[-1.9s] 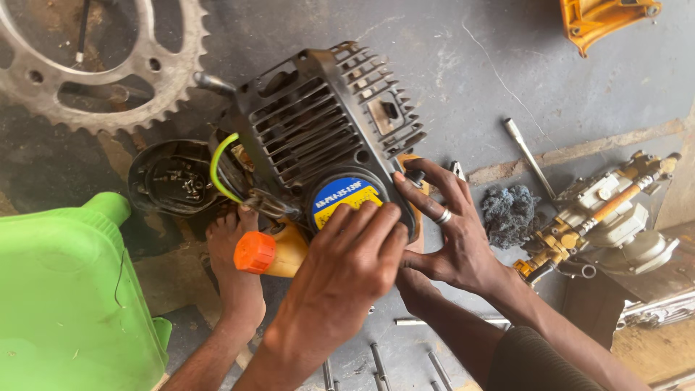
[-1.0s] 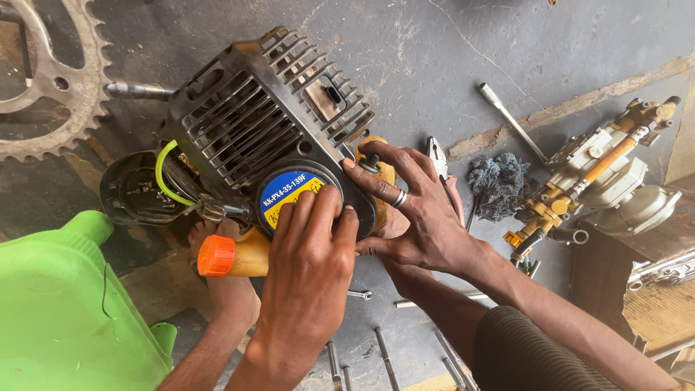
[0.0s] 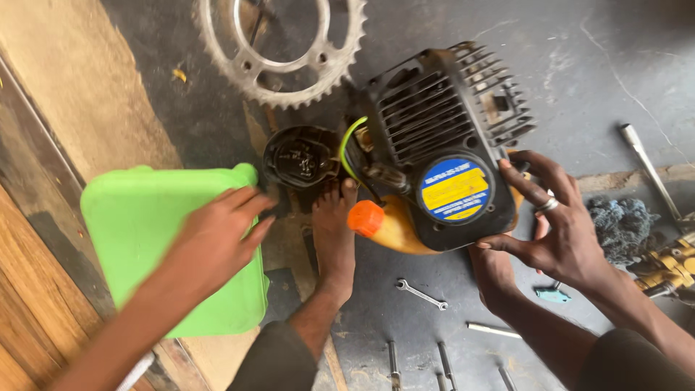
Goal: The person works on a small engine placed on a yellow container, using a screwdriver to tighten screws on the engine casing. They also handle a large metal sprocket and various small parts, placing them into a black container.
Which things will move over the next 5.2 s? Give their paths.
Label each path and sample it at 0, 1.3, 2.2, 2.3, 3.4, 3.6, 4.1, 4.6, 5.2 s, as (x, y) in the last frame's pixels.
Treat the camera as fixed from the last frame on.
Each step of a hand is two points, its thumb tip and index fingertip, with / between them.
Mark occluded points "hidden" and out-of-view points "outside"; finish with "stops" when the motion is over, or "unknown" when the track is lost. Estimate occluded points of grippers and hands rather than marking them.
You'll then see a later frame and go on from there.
left hand: (269, 224)/(269, 203) (394, 286)/(410, 269) (418, 259)/(429, 244) (420, 260)/(432, 242) (416, 252)/(427, 236) (424, 246)/(442, 229) (296, 191)/(296, 183) (296, 173)/(307, 151) (307, 164)/(313, 166)
right hand: (489, 251)/(505, 168) (481, 260)/(505, 168) (476, 257)/(502, 168) (476, 256)/(502, 168) (470, 254)/(496, 166) (480, 251)/(502, 166) (496, 252)/(516, 166) (502, 251)/(524, 162) (501, 249)/(521, 161)

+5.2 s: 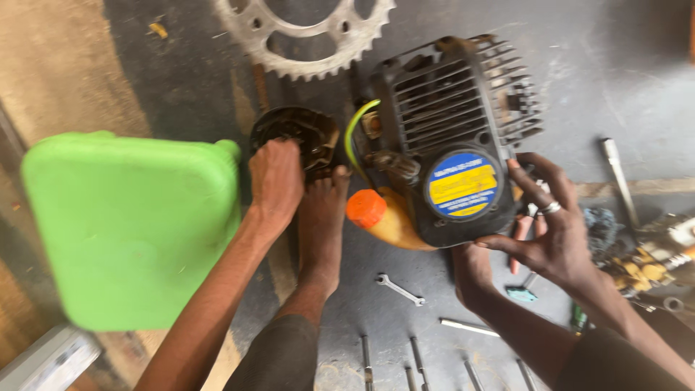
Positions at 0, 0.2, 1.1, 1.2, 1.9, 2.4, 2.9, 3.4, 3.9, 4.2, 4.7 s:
silver socket-head screw: hidden hidden hidden hidden hidden (289, 164) (362, 160) (397, 163) (435, 158) (459, 159) (473, 144)
silver socket-head screw: hidden hidden hidden hidden hidden (282, 163) (354, 159) (389, 162) (418, 154) (434, 149) (462, 141)
left hand: (289, 150)/(295, 153) (290, 152)/(294, 154) (282, 163)/(284, 150) (280, 168)/(278, 151) (290, 169)/(288, 157) (286, 175)/(287, 156) (356, 172)/(360, 151) (390, 179)/(397, 155) (408, 177)/(439, 152) (439, 159)/(459, 147) (468, 151)/(480, 141)
right hand: (480, 249)/(507, 164) (475, 249)/(504, 167) (477, 259)/(506, 177) (479, 262)/(507, 179) (475, 268)/(506, 183) (487, 240)/(525, 166) (501, 156)/(506, 121) (505, 159)/(501, 138) (506, 160)/(500, 140) (506, 162)/(500, 139) (495, 167)/(518, 120)

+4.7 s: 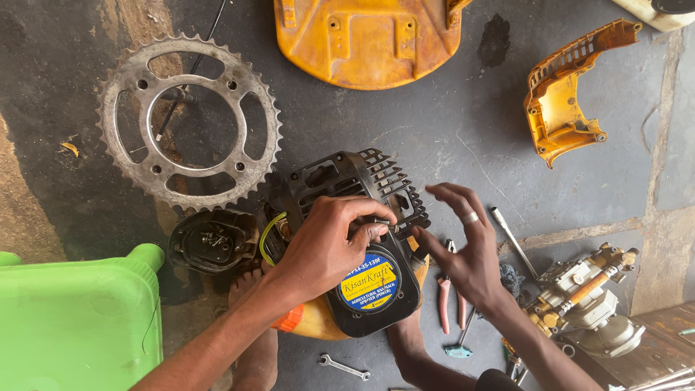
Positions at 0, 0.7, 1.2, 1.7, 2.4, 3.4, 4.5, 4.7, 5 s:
silver socket-head screw: (387, 223) (398, 231) (397, 238) hidden hidden hidden hidden hidden (396, 237)
silver socket-head screw: (377, 220) (373, 197) (379, 198) (382, 197) (383, 195) (386, 196) (399, 207) (388, 209) (385, 219)
left hand: (383, 229)/(392, 220) (375, 202)/(382, 194) (381, 205)/(386, 198) (383, 202)/(387, 197) (386, 203)/(388, 195) (390, 204)/(391, 195) (393, 214)/(382, 189) (391, 220)/(381, 190) (407, 215)/(375, 175)
right hand: (411, 236)/(425, 192) (412, 247)/(408, 232) (408, 252)/(403, 235) (405, 258)/(388, 239) (405, 254)/(393, 236) (422, 270)/(403, 243) (410, 223)/(406, 201) (393, 222)/(392, 202) (415, 217)/(407, 204)

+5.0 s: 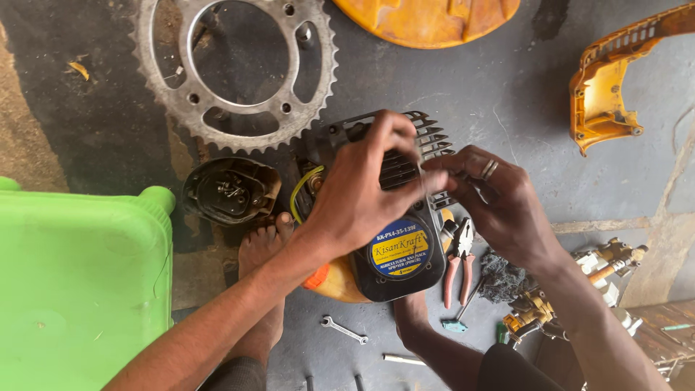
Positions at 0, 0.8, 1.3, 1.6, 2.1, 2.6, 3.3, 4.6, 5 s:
silver socket-head screw: (412, 185) (398, 212) (396, 212) (391, 215) (407, 198) (388, 210) (385, 217) hidden hidden
left hand: (442, 182)/(412, 136) (391, 175)/(386, 124) (393, 175)/(364, 128) (397, 177)/(368, 128) (399, 180)/(346, 101) (395, 182)/(355, 116) (389, 182)/(357, 125) (413, 171)/(367, 103) (413, 168)/(371, 105)
right hand: (441, 187)/(433, 172) (402, 222)/(396, 202) (399, 223)/(394, 204) (397, 225)/(394, 207) (416, 203)/(420, 187) (402, 223)/(397, 203) (399, 230)/(393, 211) (396, 219)/(388, 213) (406, 209)/(398, 215)

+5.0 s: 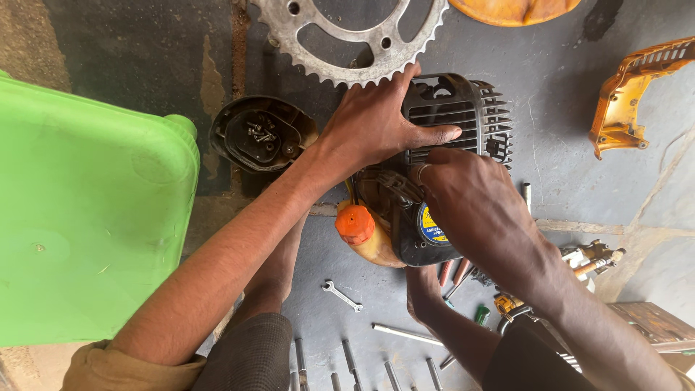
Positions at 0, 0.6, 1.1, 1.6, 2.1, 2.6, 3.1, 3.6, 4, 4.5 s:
teal T-handle screwdriver: (447, 298) (447, 298) (447, 298) (447, 298) (447, 298) (447, 298) (447, 298) (481, 298) (532, 291) outside
left hand: (449, 142)/(411, 70) (458, 141)/(416, 63) (455, 140)/(416, 64) (454, 137)/(414, 65) (452, 134)/(410, 55) (451, 128)/(423, 68) (455, 149)/(436, 90) (448, 181)/(430, 125) (472, 214)/(475, 165) (534, 208)/(555, 190)
right hand: (436, 181)/(426, 186) (439, 184)/(421, 179) (438, 186)/(418, 178) (440, 172)/(412, 163) (419, 174)/(406, 163) (486, 187)/(489, 173) (432, 236)/(432, 233) (426, 230)/(423, 230) (514, 287)/(501, 287) (627, 210)/(601, 199)

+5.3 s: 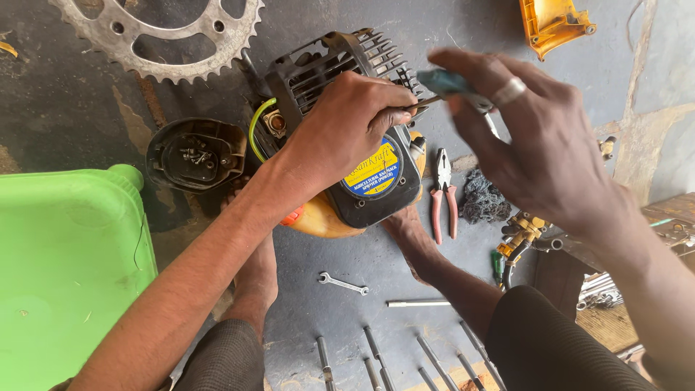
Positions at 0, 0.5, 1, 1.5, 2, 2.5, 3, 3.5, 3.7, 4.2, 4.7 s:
teal T-handle screwdriver: (445, 87) (432, 82) (436, 103) (431, 93) (434, 105) (428, 91) (432, 102) (439, 110) (430, 105) (432, 108) (434, 119)
left hand: (404, 111)/(419, 100) (400, 114)/(409, 101) (392, 119)/(412, 106) (393, 117)/(408, 107) (380, 114)/(404, 114) (378, 115)/(402, 113) (380, 115)/(400, 115) (382, 115)/(397, 115) (379, 117)/(397, 115) (375, 116)/(399, 111) (375, 113)/(398, 108)
right hand: (452, 107)/(438, 71) (459, 108)/(497, 110) (452, 115)/(483, 93) (462, 122)/(488, 87) (455, 122)/(460, 93) (477, 132)/(487, 100) (493, 129)/(458, 88) (473, 124)/(463, 92) (487, 138)/(475, 115) (476, 137)/(466, 105) (502, 138)/(464, 103)

